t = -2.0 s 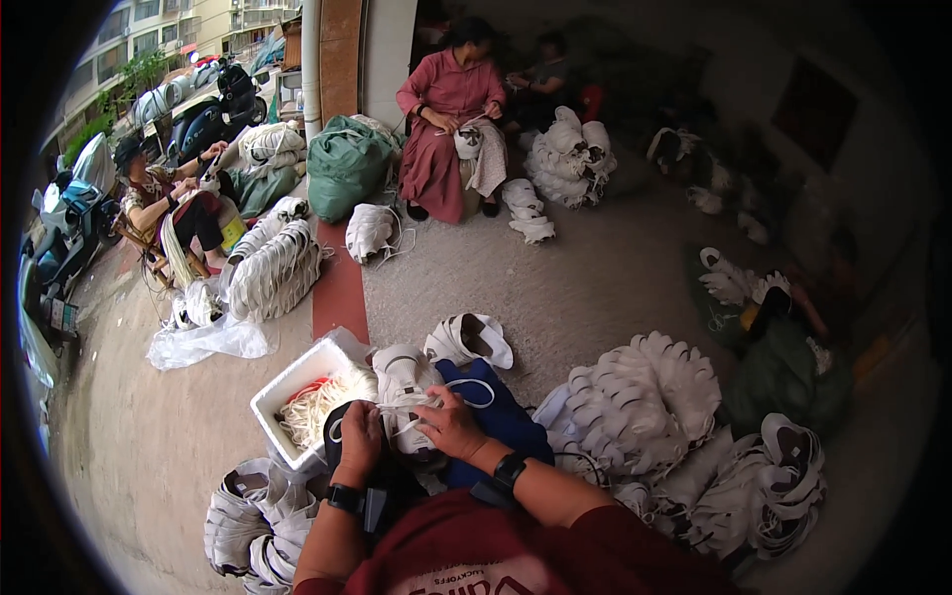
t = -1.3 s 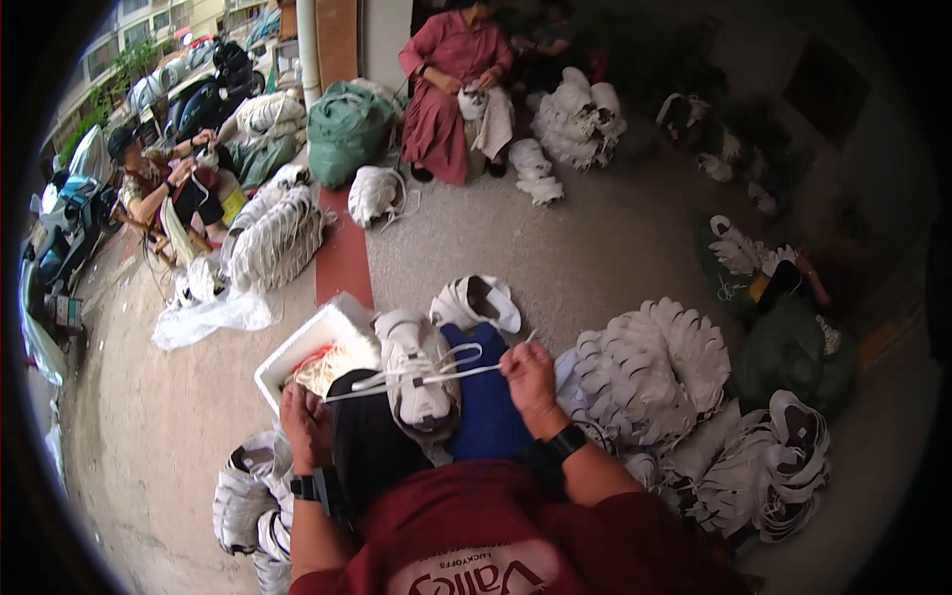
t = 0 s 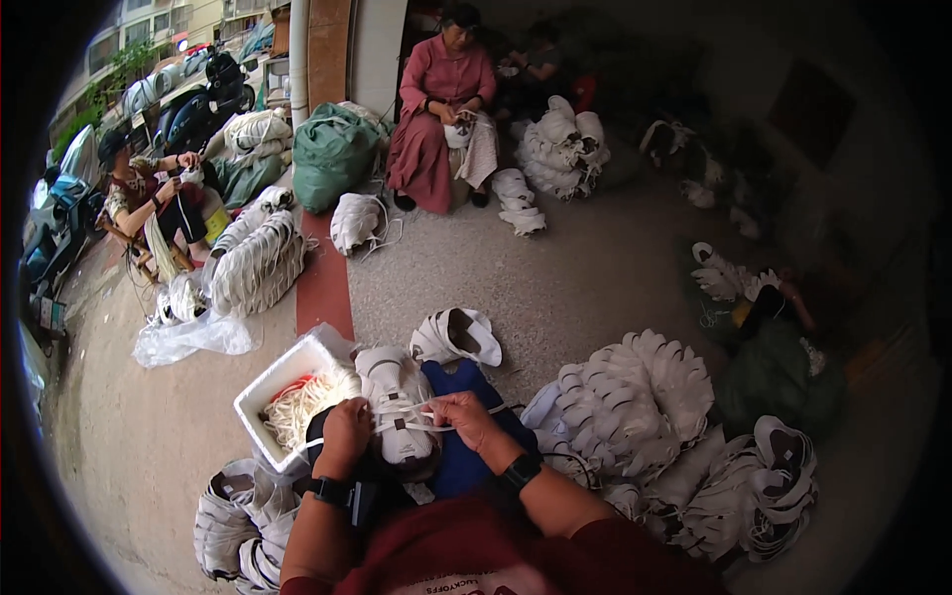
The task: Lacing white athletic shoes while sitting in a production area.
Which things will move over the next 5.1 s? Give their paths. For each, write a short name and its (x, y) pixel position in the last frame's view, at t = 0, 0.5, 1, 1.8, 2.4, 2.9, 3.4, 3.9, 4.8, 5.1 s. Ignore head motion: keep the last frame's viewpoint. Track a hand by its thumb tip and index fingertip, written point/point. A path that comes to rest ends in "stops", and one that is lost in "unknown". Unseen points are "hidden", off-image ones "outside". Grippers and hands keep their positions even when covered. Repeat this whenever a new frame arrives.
left hand: (369, 414)/(368, 404) (354, 416)/(356, 420) (367, 413)/(369, 420) (392, 420)/(380, 413) (386, 427)/(375, 429) (330, 448)/(318, 450) (391, 425)/(385, 409) (385, 426)/(381, 413) (268, 508)/(268, 507) (287, 522)/(282, 526)
right hand: (434, 402)/(428, 411) (426, 408)/(433, 410) (450, 399)/(453, 390) (535, 404)/(534, 392) (437, 391)/(438, 391) (434, 421)/(436, 401) (436, 407)/(438, 400) (444, 404)/(432, 396) (593, 420)/(594, 423) (598, 439)/(603, 443)

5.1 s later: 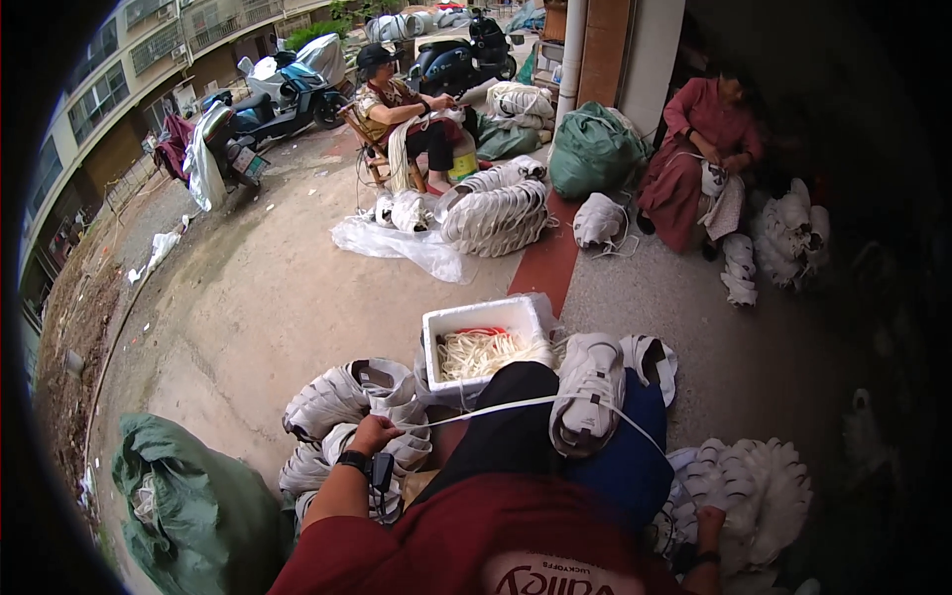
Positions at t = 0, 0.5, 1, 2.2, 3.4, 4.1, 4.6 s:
white laced shoe upper: (586, 393) (584, 386) (580, 386) (582, 369) (590, 377) (595, 370) (593, 365)
white shoelace: (585, 397) (589, 389) (589, 385) (596, 384) (578, 382) stops
left hand: (402, 432)/(394, 433) (561, 406)/(555, 408) (561, 394)/(551, 397) (598, 403)/(590, 405) (560, 383)/(560, 384) (569, 388)/(566, 385) (567, 400)/(566, 396)
right hand: (700, 511)/(701, 516) (620, 417)/(628, 423) (615, 395)/(616, 401) (601, 414)/(608, 407) (579, 402)/(578, 396) (583, 401)/(580, 391) (576, 398)/(576, 394)

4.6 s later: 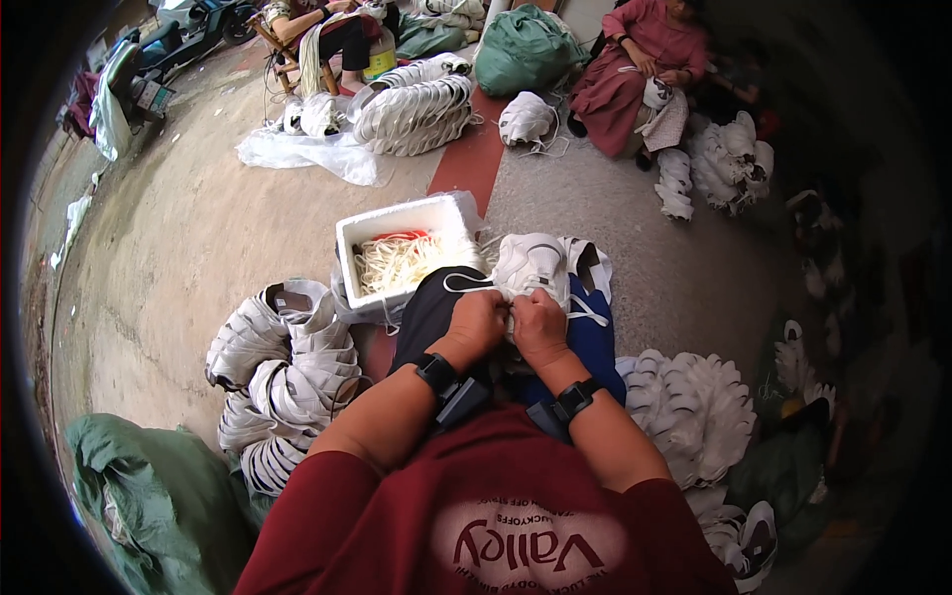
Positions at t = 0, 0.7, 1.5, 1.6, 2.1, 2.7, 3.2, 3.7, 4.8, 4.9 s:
white laced shoe upper: (531, 274) (535, 290) (528, 301) (528, 301) (528, 301) (532, 289) (532, 288) stops
white shoelace: (521, 287) (549, 316) (525, 318) (526, 318) (529, 313) (536, 302) (538, 302) (534, 297) (521, 300) (520, 299)
left hand: (505, 313)/(504, 309) (524, 318)/(519, 314) (402, 317)/(398, 321) (401, 315)/(398, 316) (396, 317)/(387, 320) (541, 337)/(538, 336) (537, 332)/(532, 335) (541, 329)/(538, 326) (489, 303)/(484, 304) (495, 307)/(490, 306)
right hand: (515, 311)/(516, 307) (601, 373)/(595, 379) (631, 376)/(632, 379) (625, 381)/(628, 378) (655, 357)/(657, 364) (559, 321)/(563, 331) (552, 325)/(556, 328) (551, 333)/(555, 335) (504, 326)/(505, 329) (504, 326)/(506, 329)

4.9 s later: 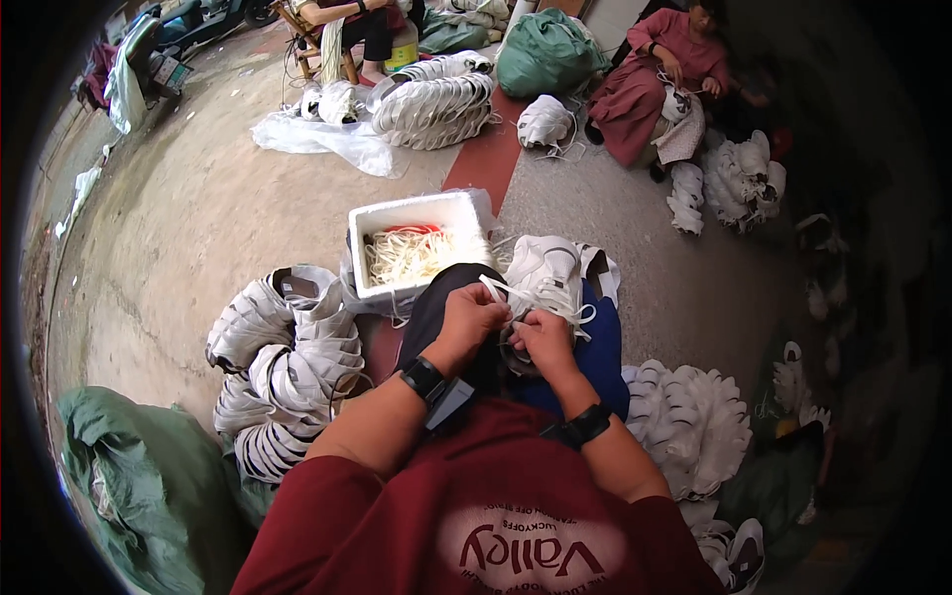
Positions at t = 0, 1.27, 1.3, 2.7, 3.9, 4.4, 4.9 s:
white laced shoe upper: (541, 283) (543, 289) (542, 289) (542, 304) (542, 291) (544, 287) (561, 297)
white shoelace: (533, 299) (533, 304) (532, 303) (540, 311) (551, 311) (563, 314) (576, 317)
left hand: (508, 304)/(503, 304) (497, 311)/(497, 310) (495, 311)/(496, 309) (482, 294)/(485, 287) (492, 300)/(495, 300) (537, 349)/(546, 334) (503, 297)/(505, 293)
right hand: (515, 324)/(516, 328) (507, 352)/(506, 350) (507, 363)/(507, 361) (510, 367)/(517, 353) (521, 363)/(520, 352) (677, 362)/(701, 334) (563, 367)/(565, 353)

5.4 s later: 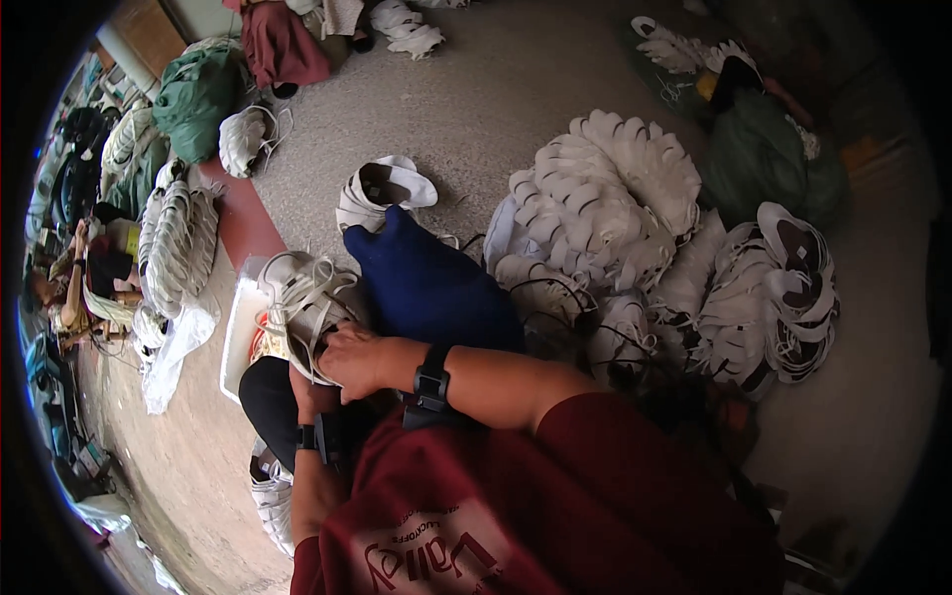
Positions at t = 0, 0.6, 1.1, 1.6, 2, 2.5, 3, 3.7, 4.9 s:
white laced shoe upper: (312, 305) (382, 175) (502, 238) (489, 216) stops
white shoelace: (314, 297) (413, 160) (505, 232) hidden hidden hidden hidden hidden hidden
stack of unlaced white shoe uppers: (385, 192) (385, 192) (385, 192) (385, 192) (385, 202) (396, 205) (396, 208) (402, 213) (559, 151)
filled plastic bottle shoe form: hidden (340, 325) (333, 298) (329, 277) (327, 278) (323, 277) (324, 277) (322, 277) (326, 317)
loose white tying strip: hidden hidden (406, 207) (374, 197) hidden hidden hidden hidden (304, 228)
left hand: (314, 350)/(316, 332) (325, 312)/(305, 289) (352, 323)/(344, 307) (346, 322)/(338, 308) (350, 324)/(344, 307) (343, 318)/(339, 306) (345, 321)/(340, 306) (345, 321)/(341, 304) (183, 334)/(202, 350)
right hand: (349, 398)/(341, 371) (402, 247)/(395, 219) (520, 268)/(518, 270) (414, 223)/(420, 208) (367, 240)/(377, 223) (388, 228)/(393, 219) (414, 234)/(409, 227) (391, 260)/(396, 247) (621, 150)/(602, 128)

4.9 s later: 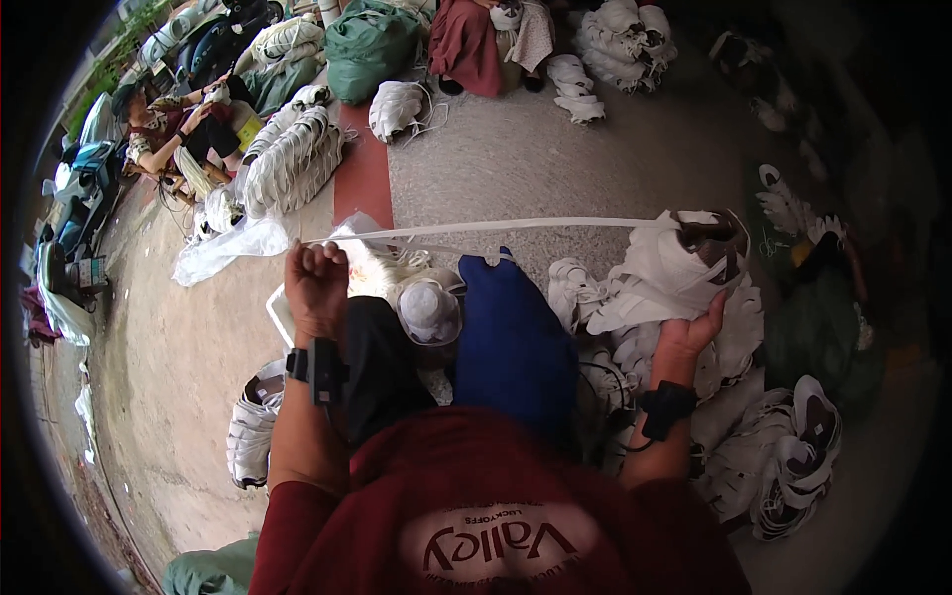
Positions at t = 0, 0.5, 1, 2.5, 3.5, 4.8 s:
stack of unlaced white shoe uppers: (677, 268) (711, 299) (664, 292) (530, 313) (417, 267) (422, 278)
loose white tying strip: (476, 226) (443, 235) (522, 143) hidden hidden hidden
left hand: (295, 241)/(304, 266) (402, 167)/(410, 193) (482, 65)/(479, 107) (476, 338)/(482, 292) (404, 312)/(394, 283) (417, 328)/(405, 296)
right hand: (724, 289)/(715, 264) (744, 325)/(739, 302) (687, 326)/(687, 290) (509, 355)/(509, 312) (431, 328)/(425, 308) (424, 343)/(416, 303)

